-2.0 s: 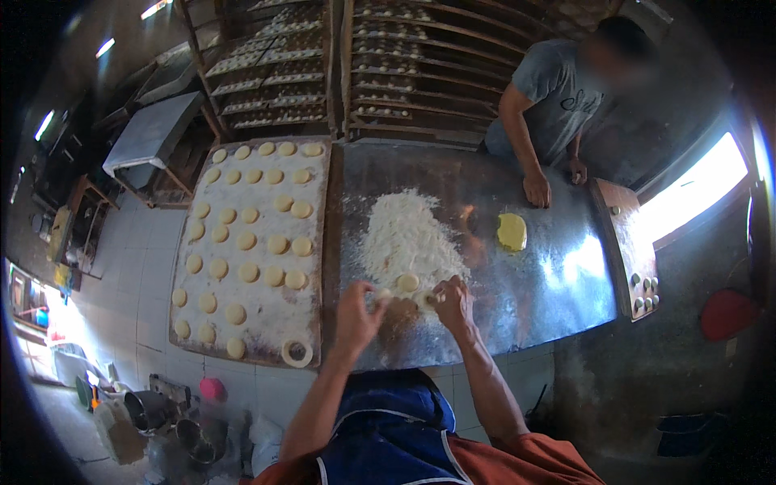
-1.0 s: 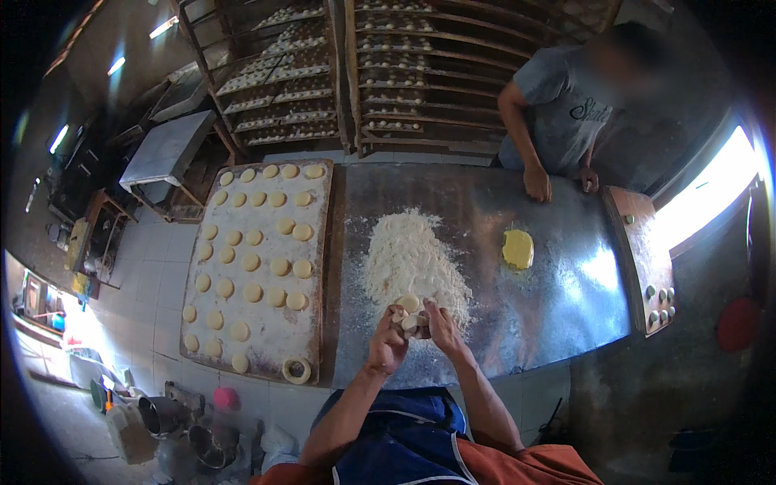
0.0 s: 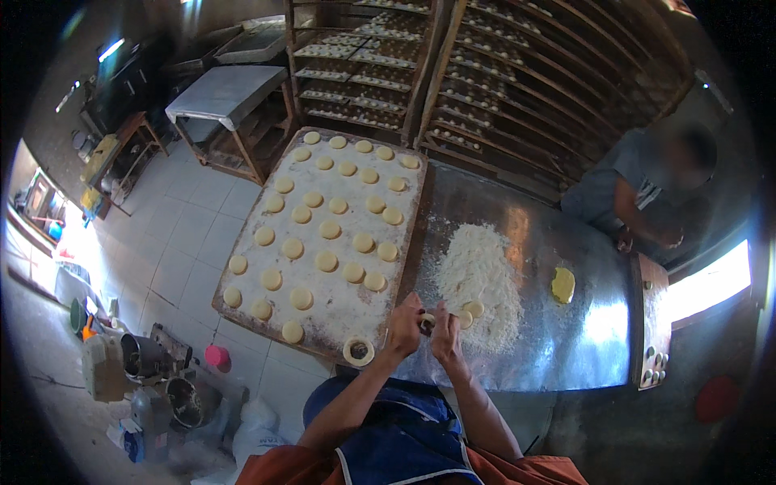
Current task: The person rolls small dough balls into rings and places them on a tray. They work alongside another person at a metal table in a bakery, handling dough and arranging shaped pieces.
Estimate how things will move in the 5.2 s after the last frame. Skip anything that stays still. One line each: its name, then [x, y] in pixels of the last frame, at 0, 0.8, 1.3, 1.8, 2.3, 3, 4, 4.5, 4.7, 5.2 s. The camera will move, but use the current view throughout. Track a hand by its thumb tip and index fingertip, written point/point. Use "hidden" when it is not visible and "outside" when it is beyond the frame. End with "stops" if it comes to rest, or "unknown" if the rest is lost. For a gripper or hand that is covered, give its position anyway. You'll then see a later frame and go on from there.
pale dough piece: [427, 320] [382, 312] [377, 312] [372, 313] stops
pale dough piece: [292, 331] [292, 331] [290, 335] [327, 333] [469, 332] hidden [468, 334] [468, 334] [468, 334] [467, 324]
pale dough piece: [301, 297] [301, 297] [301, 297] [356, 317] [486, 340] [489, 337] [399, 324] [328, 344] [318, 338] [318, 338]
left hand: [414, 303]/[415, 314] [353, 292]/[359, 302] [321, 321]/[315, 312] [347, 337]/[335, 326] [477, 340]/[473, 334] [482, 343]/[480, 327] [383, 306]/[388, 313] [316, 327]/[317, 332] [307, 326]/[303, 325] [365, 328]/[359, 317]
right hand: [435, 307]/[424, 319] [382, 321]/[389, 307] [342, 318]/[336, 299] [360, 325]/[363, 313] [483, 343]/[490, 342] [493, 323]/[478, 322] [414, 307]/[398, 318] [333, 338]/[337, 342] [344, 343]/[348, 320] [464, 326]/[469, 315]

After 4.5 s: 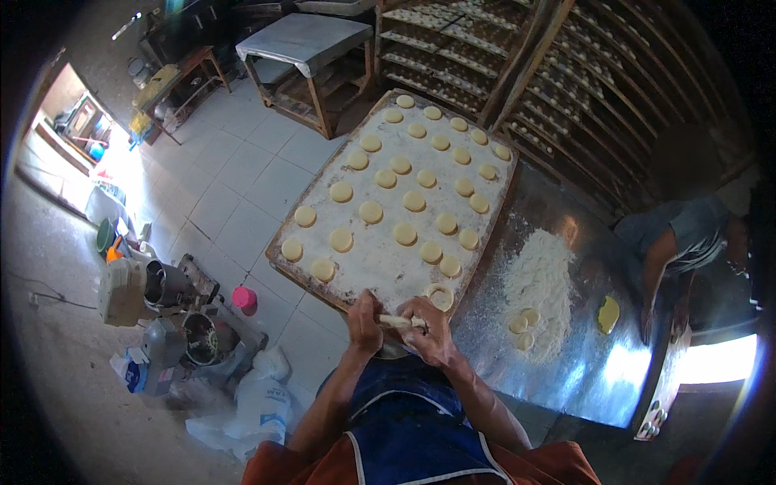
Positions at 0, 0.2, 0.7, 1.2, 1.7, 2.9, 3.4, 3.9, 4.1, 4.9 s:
pale dough piece: [518, 325] [518, 325] [518, 325] [518, 325] [518, 325] [518, 325] [518, 325] [518, 325] [531, 343] [552, 345]
pale dough piece: [524, 341] [524, 341] [526, 332] [537, 335] [538, 337] [459, 316] [417, 286] [406, 279] stops
left hand: [385, 298]/[383, 303] [373, 294]/[370, 292] [437, 312]/[435, 300] [530, 333]/[526, 326] [527, 338]/[529, 323] [448, 297]/[449, 307] [398, 261]/[396, 265] [393, 274]/[389, 263] [435, 279]/[433, 267] [534, 338]/[534, 333]
right hand: [407, 317]/[405, 320] [411, 322]/[422, 299] [520, 332]/[528, 322] [529, 338]/[548, 324] [556, 325]/[536, 325] [475, 310]/[455, 310] [420, 295]/[425, 284] [523, 350]/[536, 341] [523, 349]/[533, 343] [536, 351]/[544, 329]

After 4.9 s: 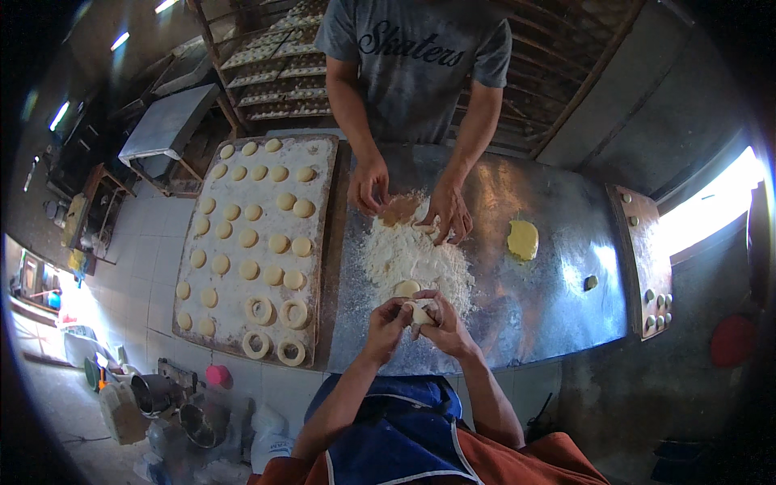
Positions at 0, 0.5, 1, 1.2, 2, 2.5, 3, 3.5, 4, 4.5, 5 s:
pale dough piece: [421, 312] [394, 311] [350, 310] [317, 319] [227, 336] stops
pale dough piece: [206, 326] [206, 326] [206, 326] [206, 326] [206, 326] [219, 315] [342, 301] [405, 301] stops
pale dough piece: [209, 297] [209, 297] [209, 297] [209, 297] [209, 297] [231, 289] [428, 311] [421, 312] [421, 316] [383, 305] [321, 316]
left hand: [410, 310]/[414, 303] [385, 303]/[380, 298] [334, 298]/[343, 303] [302, 305]/[314, 309] [221, 336]/[220, 338] [219, 322]/[206, 318] [342, 301]/[329, 288] [422, 311]/[419, 307] [412, 326]/[411, 302] [368, 288]/[376, 300] [298, 299]/[313, 307]
right hand: [418, 323]/[419, 295] [399, 294]/[396, 293] [358, 291]/[357, 305] [336, 304]/[335, 293] [243, 327]/[238, 304] [228, 302]/[224, 290] [430, 309]/[435, 303] [424, 317]/[438, 302] [435, 299]/[419, 295] [401, 286]/[391, 293] [326, 300]/[331, 308]

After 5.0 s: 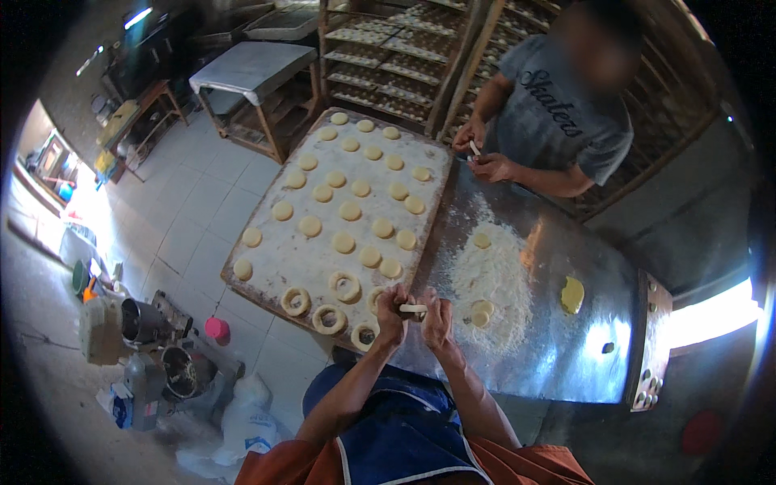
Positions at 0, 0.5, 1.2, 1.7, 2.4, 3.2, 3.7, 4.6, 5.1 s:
pale dough piece: [479, 319] [479, 319] [486, 325] [484, 326] [483, 331] [407, 313] [285, 301] [270, 289] [270, 289]
pale dough piece: [412, 310] [325, 288] [318, 274] [313, 265] stops
pale dough piece: [242, 269] [242, 269] [242, 269] [242, 269] [242, 269] [242, 269] [242, 269] [234, 285] [472, 315]
pale dough piece: [251, 236] [251, 236] [251, 236] [251, 236] [251, 236] [251, 236] [251, 236] [261, 264] [486, 340]
left hand: [393, 289]/[401, 300] [305, 265]/[317, 277] [345, 262]/[336, 248] [484, 326]/[480, 322] [476, 319]/[471, 315] [384, 292]/[394, 305] [267, 290]/[281, 293] [251, 277]/[244, 271] [473, 319]/[470, 304]
right hand: [427, 298]/[419, 306] [327, 288]/[331, 279] [479, 328]/[491, 320] [481, 330]/[499, 317] [485, 322]/[476, 320] [409, 309]/[410, 309] [289, 298]/[291, 293] [277, 263]/[277, 250] [482, 341]/[492, 337]

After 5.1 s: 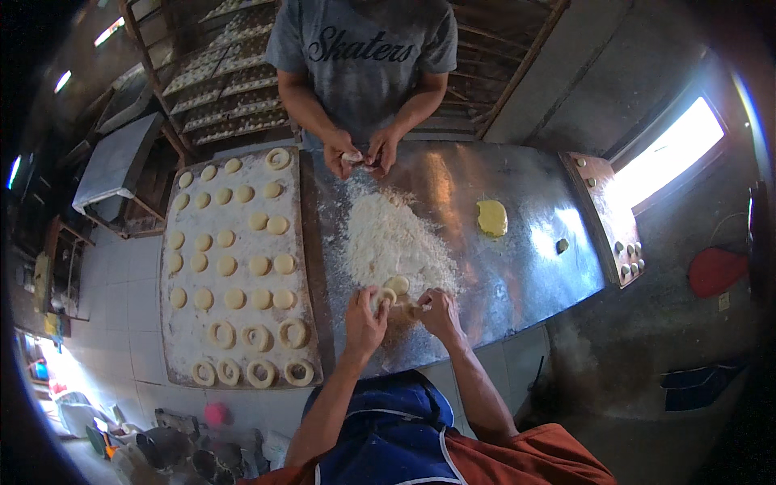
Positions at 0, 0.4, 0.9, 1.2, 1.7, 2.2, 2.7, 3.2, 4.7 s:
pale dough piece: [383, 298] [384, 298] [384, 298] [384, 298] [384, 298] [384, 298] [384, 298] [390, 297] [360, 310]
pale dough piece: [418, 308] [413, 304] [407, 307] [383, 309] [327, 326] [265, 350] [199, 335] stops
left hand: [388, 300]/[376, 288] [413, 304]/[410, 302] [390, 304]/[386, 291] [355, 302]/[363, 303] [307, 317]/[315, 324] [248, 338]/[257, 344] [185, 324]/[186, 328] [197, 334]/[189, 327] [333, 303]/[344, 310]
right hand: [417, 310]/[424, 300] [416, 308]/[422, 291] [421, 284]/[406, 294] [385, 303]/[381, 294] [336, 325]/[328, 308] [279, 341]/[264, 333] [206, 341]/[205, 314] [390, 306]/[391, 288] [363, 294]/[361, 294]

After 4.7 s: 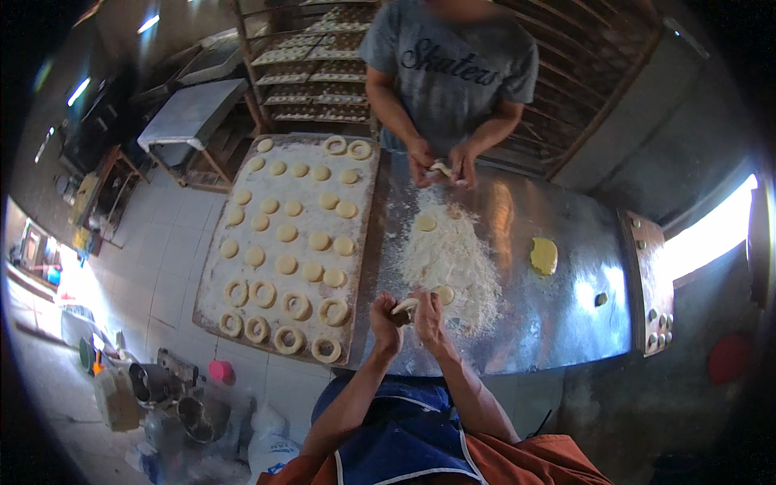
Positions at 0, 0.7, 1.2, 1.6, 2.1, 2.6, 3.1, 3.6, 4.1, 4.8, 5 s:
pale dough piece: [444, 295] [444, 295] [444, 295] [444, 295] [441, 302] [448, 309] [425, 308] [353, 296] [245, 305] [208, 282] [208, 282]
pale dough piece: [405, 307] [289, 312] [207, 316] stops
left hand: [381, 295]/[389, 304] [281, 294]/[290, 305] [194, 309]/[201, 312] [203, 316]/[194, 310] [432, 307]/[428, 298] [440, 308]/[439, 301] [421, 300]/[414, 301] [337, 284]/[348, 289] [237, 296]/[248, 305] [216, 282]/[211, 277] [243, 269]/[236, 259]
right hand: [411, 294]/[409, 294] [290, 302]/[300, 307] [211, 315]/[219, 300] [372, 317]/[373, 300] [447, 306]/[455, 304] [441, 321]/[443, 295] [435, 288]/[422, 296] [361, 290]/[355, 278] [237, 292]/[253, 301] [307, 275]/[307, 256] [346, 278]/[349, 264]

